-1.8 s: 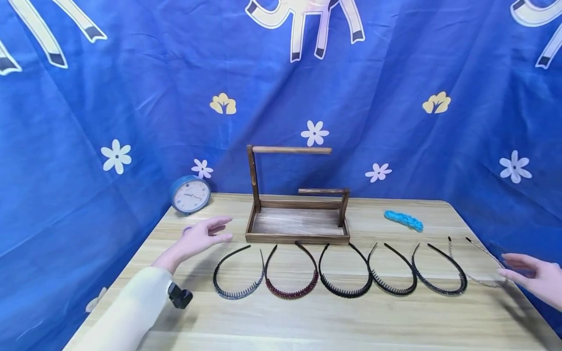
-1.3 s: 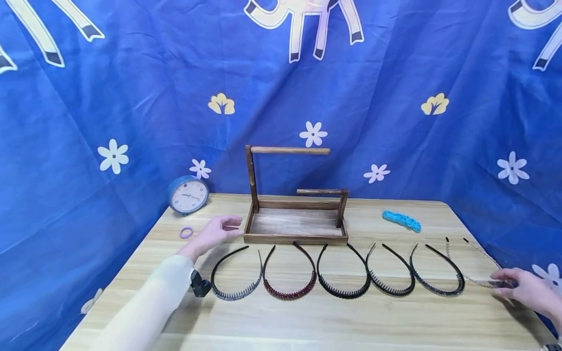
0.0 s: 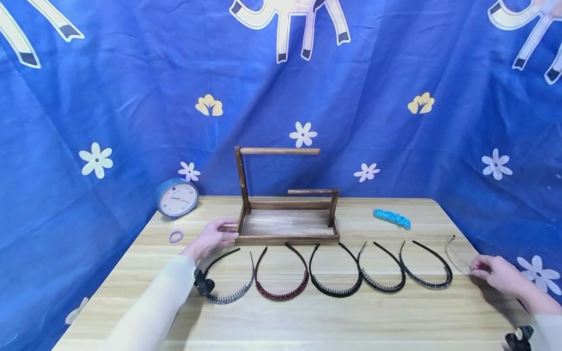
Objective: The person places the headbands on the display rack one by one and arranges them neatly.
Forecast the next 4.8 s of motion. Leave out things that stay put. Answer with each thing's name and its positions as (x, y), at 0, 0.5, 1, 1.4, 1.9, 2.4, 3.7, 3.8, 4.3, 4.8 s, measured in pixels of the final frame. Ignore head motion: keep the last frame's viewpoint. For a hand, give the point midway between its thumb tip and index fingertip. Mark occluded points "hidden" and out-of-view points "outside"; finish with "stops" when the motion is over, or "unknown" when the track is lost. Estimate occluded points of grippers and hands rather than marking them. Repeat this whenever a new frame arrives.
thin silver beaded headband: (465, 260) (460, 246) (454, 235) (446, 226) (431, 212) (408, 208) (352, 176) (349, 173) (336, 161) (309, 162)
right hand: (460, 274) (457, 257) (453, 231) (447, 214) (429, 196) (400, 190) (346, 161) (344, 157) (329, 144) (300, 143)

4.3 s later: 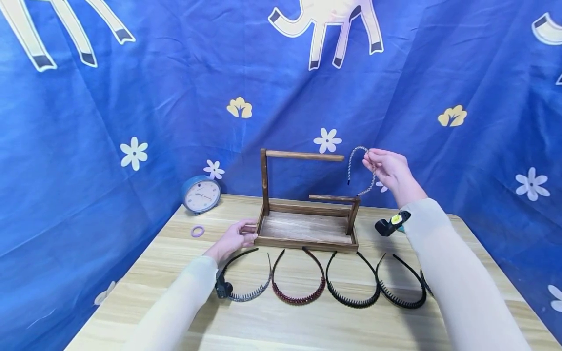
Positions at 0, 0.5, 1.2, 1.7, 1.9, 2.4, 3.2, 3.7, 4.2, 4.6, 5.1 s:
thin silver beaded headband: (362, 169) (334, 168) (301, 166) (287, 166) (281, 166) (271, 170) (268, 169) stops
right hand: (355, 151) (325, 149) (293, 147) (272, 148) (266, 147) (254, 153) (255, 154) (269, 160) (279, 174) (292, 191) (314, 209)

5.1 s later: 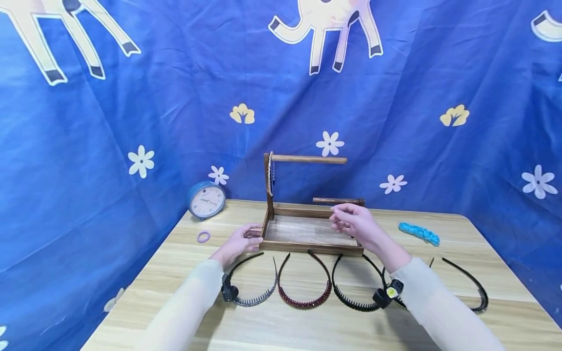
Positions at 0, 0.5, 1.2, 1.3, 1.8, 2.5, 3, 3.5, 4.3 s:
dark jeweled toothed headband: (467, 287) (467, 287) (467, 287) (467, 287) (467, 287) (467, 287) (464, 290) (465, 281) (450, 264)
right hand: (318, 211) (359, 226) (426, 250) (433, 255) (459, 280) (464, 309) (463, 311) (460, 296) (444, 263)

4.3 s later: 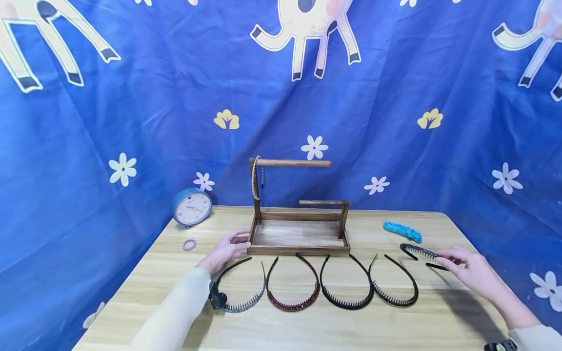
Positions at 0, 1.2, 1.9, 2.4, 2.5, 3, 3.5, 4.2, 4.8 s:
dark jeweled toothed headband: (424, 255) (405, 211) (387, 194) (371, 180) (367, 179) (342, 171) (320, 170) (289, 173) (270, 177)
right hand: (425, 259) (404, 206) (380, 184) (361, 168) (357, 166) (333, 156) (313, 157) (278, 161) (257, 163)

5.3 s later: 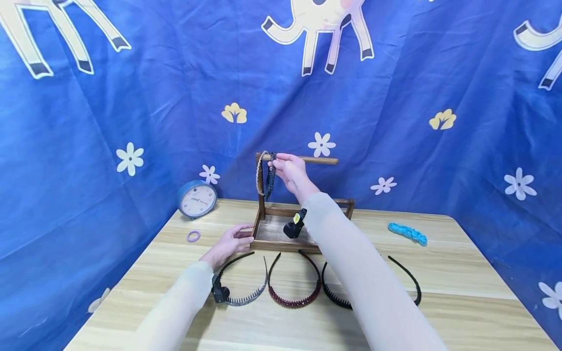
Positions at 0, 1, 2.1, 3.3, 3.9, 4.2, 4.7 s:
black toothed headband: (409, 278) (409, 278) (409, 278) (409, 278) (409, 278) (409, 278) (404, 290)
right hand: (259, 158) (257, 159) (296, 191) (357, 247) (393, 272) (404, 283) (401, 294)

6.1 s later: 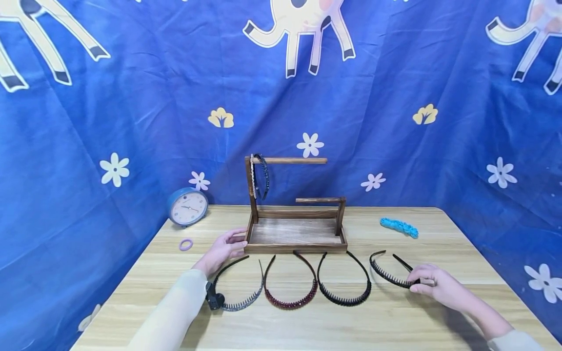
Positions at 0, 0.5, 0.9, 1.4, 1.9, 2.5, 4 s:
black toothed headband: (392, 272) (395, 257) (404, 251) (406, 245) (400, 234) (389, 217) (353, 175)
right hand: (395, 288) (394, 273) (394, 261) (394, 249) (388, 235) (379, 215) (341, 166)

